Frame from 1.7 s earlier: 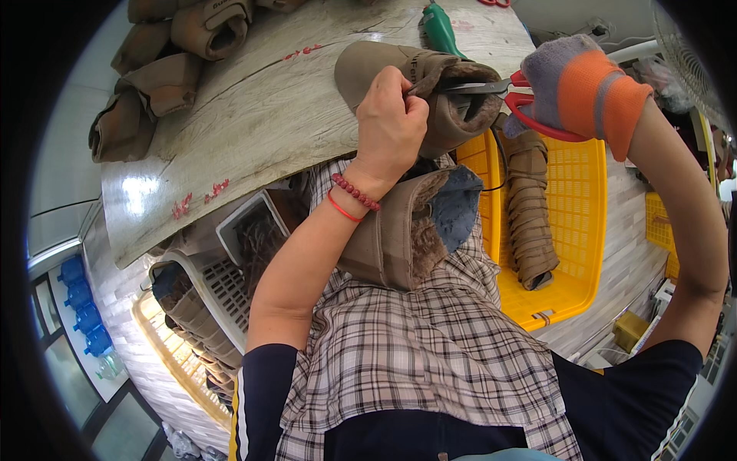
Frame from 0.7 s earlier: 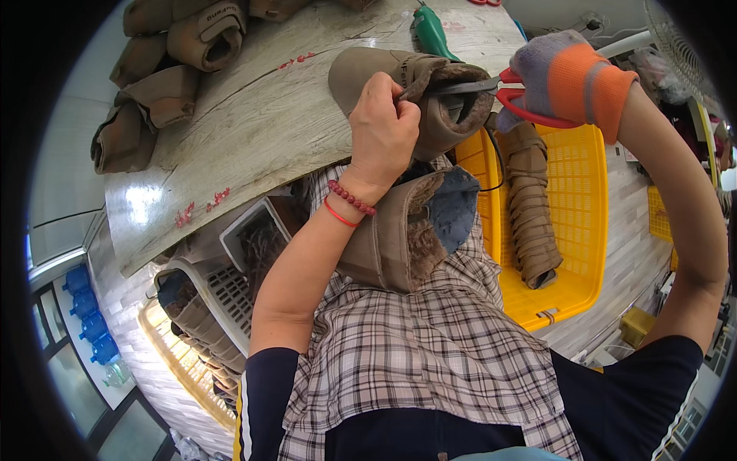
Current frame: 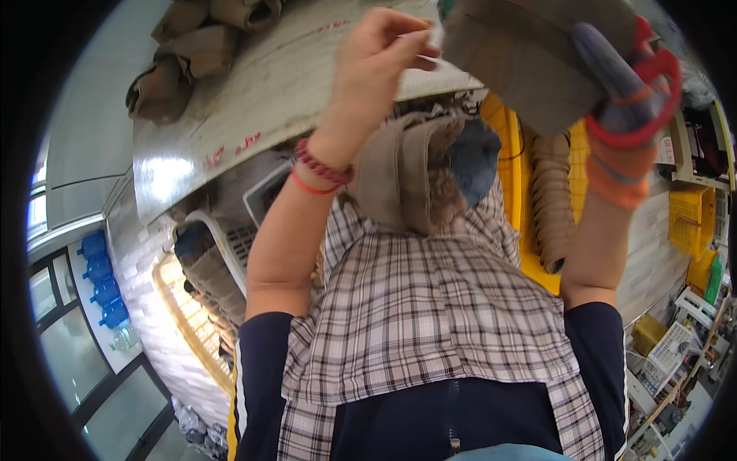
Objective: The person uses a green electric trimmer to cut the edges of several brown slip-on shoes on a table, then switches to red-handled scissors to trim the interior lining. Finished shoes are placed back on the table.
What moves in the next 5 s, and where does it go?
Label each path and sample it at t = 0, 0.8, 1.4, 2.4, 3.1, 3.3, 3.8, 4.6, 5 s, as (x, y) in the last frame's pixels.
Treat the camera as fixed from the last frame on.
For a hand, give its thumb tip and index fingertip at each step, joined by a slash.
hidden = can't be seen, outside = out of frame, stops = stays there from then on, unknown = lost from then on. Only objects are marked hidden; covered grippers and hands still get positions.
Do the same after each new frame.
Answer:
red-handled scissors: (647, 86) (457, 172) (537, 178) (442, 87) (448, 103) (523, 108) (601, 188) (504, 183) (535, 185)
brown fur-lined shoe upper: (536, 58) (440, 184) (464, 173) (433, 194) stops
stack of nested brown shoe uppers: (409, 173) (377, 189) (395, 193) stops
brown fur-lined shoe upper: (158, 92) (158, 92) (156, 102) (330, 94) (376, 115) (395, 106) (544, 177) (473, 181) (471, 184)
left hand: (411, 37)/(410, 33) (351, 175)/(362, 164) (150, 116)/(135, 118) (238, 145)/(251, 126) (284, 134)/(301, 114) (299, 128)/(310, 105) (311, 172)/(309, 163) (229, 158)/(224, 153) (179, 131)/(165, 129)
right hand: (584, 62)/(578, 33) (429, 187)/(429, 170) (528, 167)/(512, 165) (465, 106)/(465, 73) (460, 118)/(467, 88) (488, 142)/(500, 103) (554, 192)/(567, 166) (502, 177)/(484, 166) (536, 177)/(510, 172)

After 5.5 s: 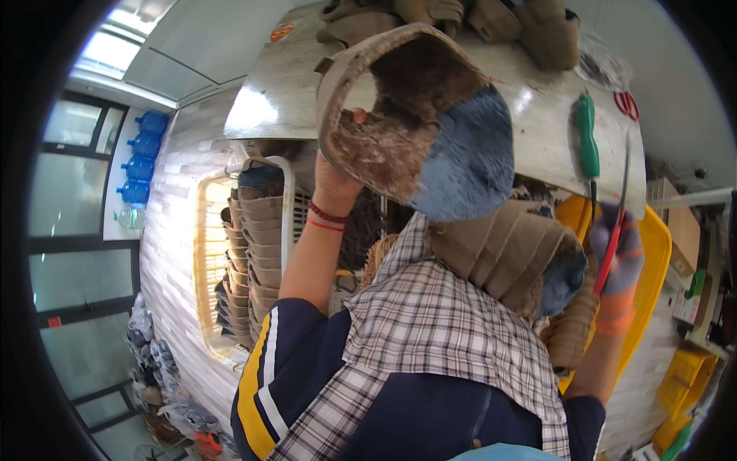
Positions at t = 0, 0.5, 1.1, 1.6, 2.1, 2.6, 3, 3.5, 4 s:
red-handled scissors: (618, 219) (590, 166) (624, 154) (663, 168) (661, 152) (657, 193) (652, 268) (602, 309) (577, 310)
stack of nested brown shoe uppers: (478, 248) (478, 248) (478, 248) (478, 248) (478, 248) (478, 248) (478, 248) (478, 248) (467, 227)
brown fur-lined shoe upper: (539, 263) (539, 263) (539, 263) (539, 263) (539, 263) (539, 263) (539, 263) (539, 263) (523, 271)
brown fur-lined shoe upper: (409, 121) (478, 182) (516, 148) (565, 145) (592, 173) (601, 197) (640, 237) (576, 284) (553, 293)
left hand: (331, 126)/(351, 112) (411, 149)/(444, 141) (419, 99)/(467, 112) (464, 96)/(507, 108) (494, 117)/(533, 116) (507, 165)/(535, 156) (579, 235)/(589, 227) (396, 179)/(402, 186) (436, 192)/(451, 199)
right hand: (595, 229)/(605, 205) (556, 174)/(569, 154) (586, 152)/(607, 126) (632, 155)/(654, 137) (651, 162)/(663, 152) (647, 186)/(661, 187) (623, 258)/(644, 245) (571, 297)/(591, 289) (539, 310)/(552, 292)

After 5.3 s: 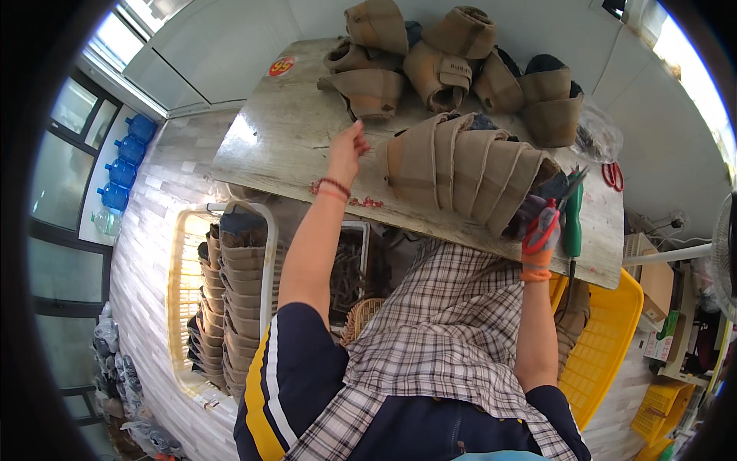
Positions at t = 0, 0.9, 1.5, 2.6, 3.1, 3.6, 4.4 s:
red-handled scissors: (553, 210) (561, 300) (503, 304) (486, 288) (561, 305) (599, 258) (567, 205)
stack of nested brown shoe uppers: (432, 161) (473, 184) stops
brown fur-lined shoe upper: (368, 92) (337, 225) (454, 282) (449, 281) (469, 276) (599, 268) (550, 197)
left hand: (356, 124)/(359, 131) (234, 214)/(256, 221) (371, 208)/(402, 222) (388, 212)/(408, 238) (379, 220)/(407, 235) (358, 163)/(361, 161) (345, 105)/(341, 111)
right hand: (551, 210)/(533, 202) (541, 312)/(545, 281) (506, 319)/(522, 302) (507, 298)/(512, 293) (533, 321)/(553, 297) (575, 248)/(594, 239) (566, 202)/(554, 191)

